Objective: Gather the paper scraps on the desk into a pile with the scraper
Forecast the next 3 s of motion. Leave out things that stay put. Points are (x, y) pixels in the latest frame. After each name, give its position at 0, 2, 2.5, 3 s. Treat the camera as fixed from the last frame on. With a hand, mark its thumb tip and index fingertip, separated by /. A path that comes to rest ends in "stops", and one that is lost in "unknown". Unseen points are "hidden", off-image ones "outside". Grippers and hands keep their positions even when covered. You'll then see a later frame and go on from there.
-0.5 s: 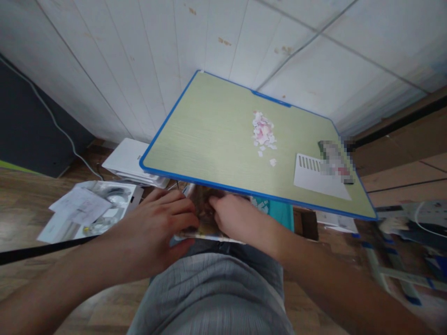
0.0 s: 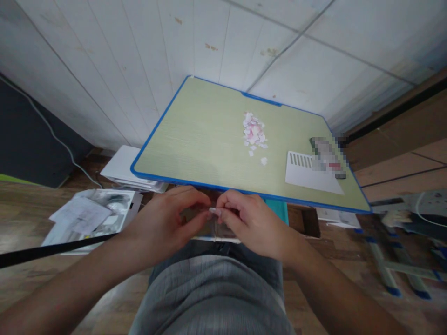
small white paper scrap: (214, 211) (246, 211) hidden hidden
left hand: (209, 212)/(207, 214) (241, 208)/(236, 212) (215, 202)/(218, 202) (214, 207)/(218, 202)
right hand: (219, 212)/(219, 220) (253, 211)/(248, 215) (275, 207)/(267, 209) (249, 215)/(243, 215)

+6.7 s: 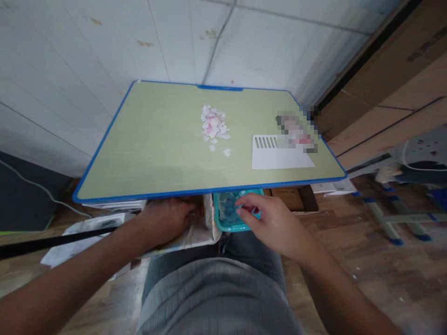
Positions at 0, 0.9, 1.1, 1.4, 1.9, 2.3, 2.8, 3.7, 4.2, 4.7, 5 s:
white slotted plastic scraper: (281, 153) (281, 153) (281, 153) (281, 153) (281, 153) (281, 153) (271, 159) (282, 120) (263, 131) (277, 150) (270, 144)
small white paper scrap: (227, 153) (227, 153) (227, 153) (227, 153) (227, 153) (227, 153) (227, 153) (227, 153) (227, 153) (227, 153) (223, 165)
left hand: (190, 213)/(192, 215) (190, 218)/(192, 221) (192, 219)/(187, 228) (217, 204)/(219, 206) (173, 245)/(181, 237) (173, 234)/(180, 234) (236, 174)/(236, 167) (213, 127)/(223, 112) (181, 106)/(177, 102) (180, 105)/(179, 104) (183, 109)/(183, 106)
right hand: (239, 210)/(231, 210) (266, 225)/(260, 229) (264, 221)/(258, 226) (263, 209)/(258, 212) (262, 228)/(251, 220) (256, 216)/(246, 209) (276, 164)/(292, 158) (257, 129)/(255, 138) (247, 149)/(244, 163) (257, 164)/(256, 180) (254, 162)/(255, 178)

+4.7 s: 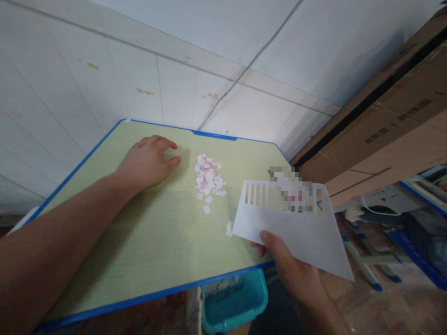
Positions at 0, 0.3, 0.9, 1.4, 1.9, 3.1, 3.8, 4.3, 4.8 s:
white slotted plastic scraper: (288, 223) (282, 219) (277, 222) (274, 224) (281, 199) (289, 219) (287, 221) (303, 216) (290, 215)
small white paper scrap: (229, 231) (226, 238) (230, 265) hidden hidden hidden hidden hidden hidden
small white paper scrap: hidden (231, 211) (231, 211) (231, 211) (231, 211) (238, 241) (244, 266) hidden hidden
right hand: (262, 230)/(262, 251) (259, 230)/(262, 252) (256, 238)/(266, 254) (261, 239)/(265, 252) (260, 205)/(259, 224) (267, 227)/(272, 246) (270, 234)/(276, 254) (281, 218)/(286, 228) (267, 217)/(265, 231)

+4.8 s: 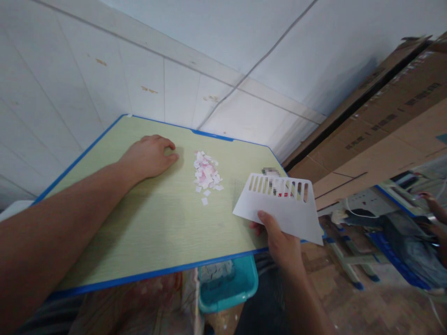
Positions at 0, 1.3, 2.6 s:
white slotted plastic scraper: (279, 206) (243, 220) (269, 209)
right hand: (259, 210)/(257, 223) (222, 235)/(225, 261) (246, 212)/(244, 231)

